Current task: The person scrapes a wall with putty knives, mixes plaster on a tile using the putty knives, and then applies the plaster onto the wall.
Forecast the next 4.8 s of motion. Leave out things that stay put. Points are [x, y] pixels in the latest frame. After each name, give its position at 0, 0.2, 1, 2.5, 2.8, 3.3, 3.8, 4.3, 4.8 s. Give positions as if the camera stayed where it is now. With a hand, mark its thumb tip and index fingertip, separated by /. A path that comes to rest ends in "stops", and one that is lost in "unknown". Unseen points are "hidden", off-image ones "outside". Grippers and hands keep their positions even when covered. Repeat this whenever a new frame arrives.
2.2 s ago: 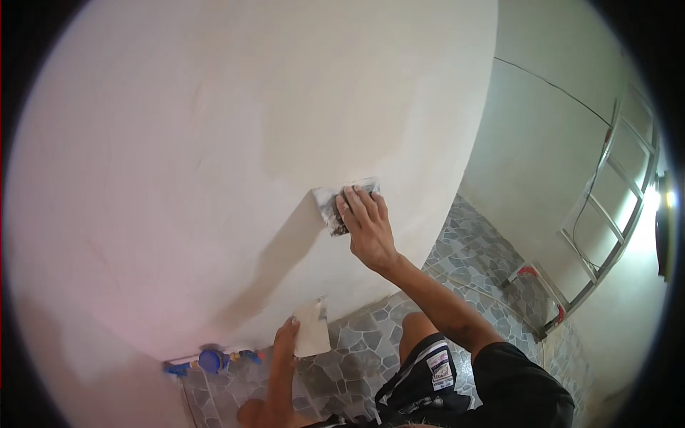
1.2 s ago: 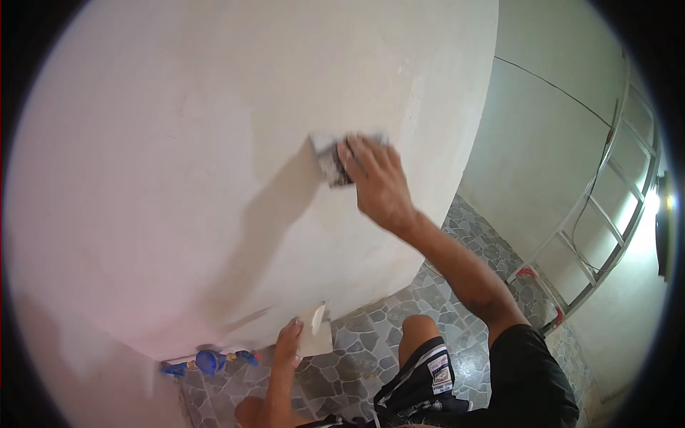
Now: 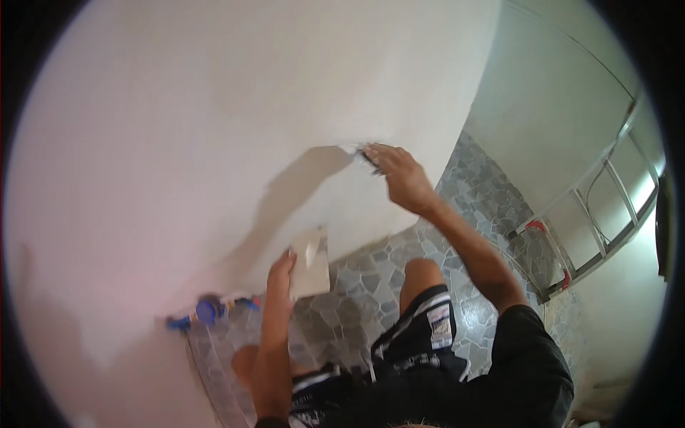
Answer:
steel putty knife with black grip: [366, 154] [359, 193] [340, 260] [424, 29] outside [409, 12] [378, 156] [382, 140] outside
wide plaster-coated putty knife: [308, 264] [308, 257] [303, 265] [329, 268] [327, 272] [314, 284] [308, 288] [309, 286] [311, 280]
left hand: [291, 253]/[301, 244] [289, 247]/[300, 236] [282, 254]/[297, 244] [314, 258]/[325, 257] [312, 265]/[323, 263] [299, 274]/[312, 270] [295, 279]/[307, 274] [297, 277]/[307, 271] [296, 270]/[308, 263]
right hand: [388, 171]/[369, 150] [382, 200]/[372, 194] [368, 260]/[337, 256] [444, 36]/[447, 40] outside [429, 38]/[412, 8] [381, 167]/[374, 149] [400, 165]/[386, 134] outside

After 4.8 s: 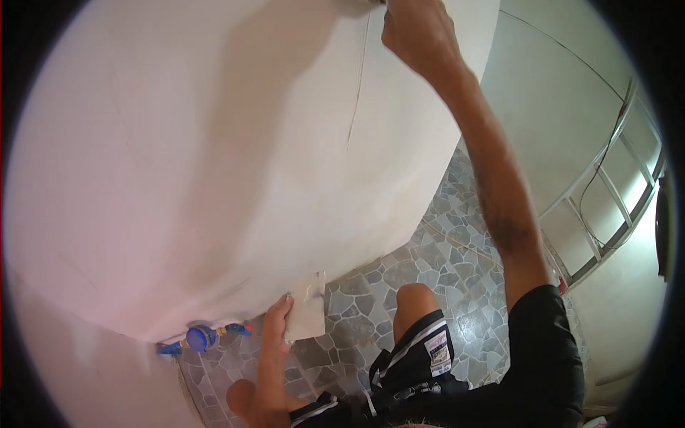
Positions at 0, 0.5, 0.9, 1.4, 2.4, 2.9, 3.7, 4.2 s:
steel putty knife with black grip: [379, 2] [352, 195] [369, 179] [377, 153] [399, 79] outside outside outside
wide plaster-coated putty knife: [305, 309] [301, 315] [297, 313] [303, 310] [304, 305] [302, 295] [297, 299] [303, 297]
right hand: outside [358, 208]/[348, 189] [387, 194]/[370, 170] [436, 19]/outside [420, 110]/[399, 74] outside outside outside

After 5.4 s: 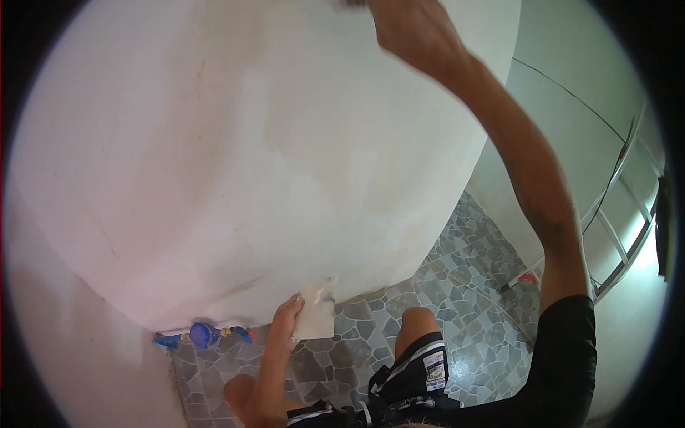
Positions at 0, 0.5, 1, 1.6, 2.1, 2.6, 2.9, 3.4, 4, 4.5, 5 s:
steel putty knife with black grip: [353, 3] [322, 36] [388, 144] [355, 10] [496, 29] [390, 48] [425, 61] [419, 91] [391, 271] [407, 273] [393, 263]
wide plaster-coated putty knife: [316, 310] [313, 313] [311, 315] [315, 312] [313, 309] [320, 308] [323, 309] [328, 291] [342, 276] [331, 217] [390, 255]
left hand: [301, 301]/[311, 295] [299, 303]/[309, 298] [297, 304]/[306, 297] [301, 301]/[311, 295] [300, 298]/[311, 292] [307, 298]/[318, 292] [310, 297]/[322, 291] [315, 282]/[330, 275] [323, 258]/[337, 248] [310, 229]/[308, 232] [364, 272]/[378, 252]
right hand: outside [364, 55]/[327, 28] [410, 156]/[384, 139] [388, 30]/[366, 2] [497, 50]/[498, 39] [412, 79]/[403, 55] [440, 73]/[444, 76] [438, 127]/[415, 106] [405, 282]/[379, 276] [418, 279]/[409, 287] [409, 258]/[402, 258]

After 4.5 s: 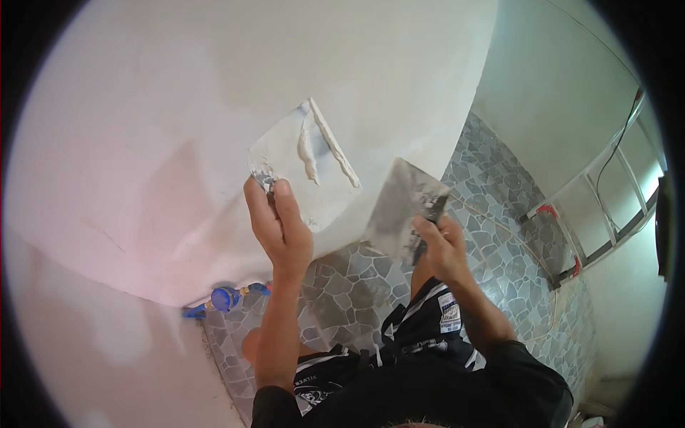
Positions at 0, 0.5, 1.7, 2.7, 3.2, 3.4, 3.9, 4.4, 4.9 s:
steel putty knife with black grip: [406, 212] [388, 202] [374, 141] [396, 181] outside outside outside [368, 46] outside
wide plaster-coated putty knife: [305, 163] [373, 197] [320, 195] [337, 214] [339, 185] [345, 208] [340, 232] [338, 233] [335, 247]
left hand: [282, 181]/[284, 183] [346, 219]/[355, 196] [288, 180]/[304, 174] [326, 179]/[339, 172] [321, 168]/[339, 168] [328, 193]/[345, 193] [327, 218]/[339, 216] [326, 223]/[338, 221] [322, 236]/[332, 232]
right hand: [418, 218]/[410, 227] [406, 194]/[398, 195] [407, 178]/[389, 144] [429, 189]/[390, 194] outside outside outside [404, 53]/[374, 27] outside

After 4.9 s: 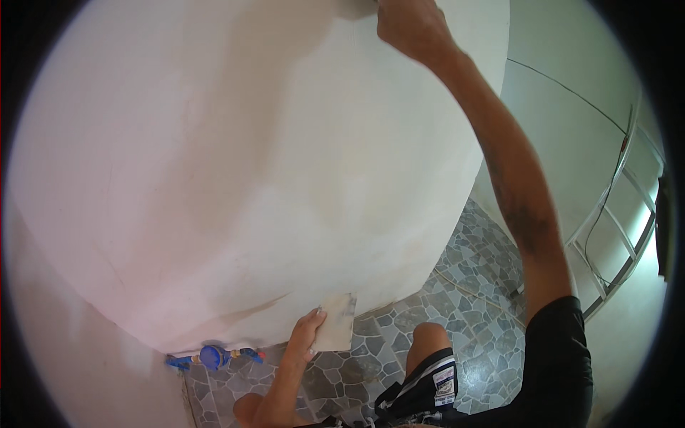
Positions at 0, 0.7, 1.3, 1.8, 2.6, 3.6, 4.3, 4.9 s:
steel putty knife with black grip: [376, 3] [401, 58] [418, 156] [447, 228] [351, 171] [347, 177] [376, 284] [377, 319]
wide plaster-coated putty knife: [334, 323] [331, 329] [325, 333] [326, 334] [324, 333] [313, 331] [311, 323] [341, 327]
left hand: [323, 312]/[332, 309] [321, 319]/[330, 315] [316, 324]/[325, 318] [316, 323]/[325, 319] [312, 322]/[321, 317] [301, 319]/[310, 313] [296, 314]/[305, 311] [333, 313]/[343, 311]
right hand: [390, 3]/outside [433, 79]/[407, 60] [436, 169]/[415, 151] [451, 232]/[446, 234] [373, 185]/[359, 162] [368, 185]/[352, 160] [380, 293]/[374, 285] [389, 333]/[369, 324]

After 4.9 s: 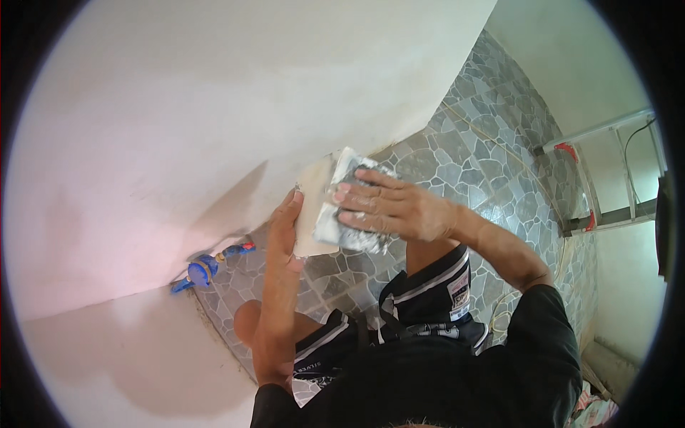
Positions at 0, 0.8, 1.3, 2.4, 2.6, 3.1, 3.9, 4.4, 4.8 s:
steel putty knife with black grip: [358, 203] [523, 283] outside outside outside outside hidden outside [519, 422]
wide plaster-coated putty knife: [315, 209] outside hidden hidden hidden hidden hidden outside [521, 417]
left hand: [296, 193]/[314, 183] outside/[391, 360] unknown
right hand: [380, 223]/[344, 216] [524, 306]/[516, 284] outside outside outside outside unknown

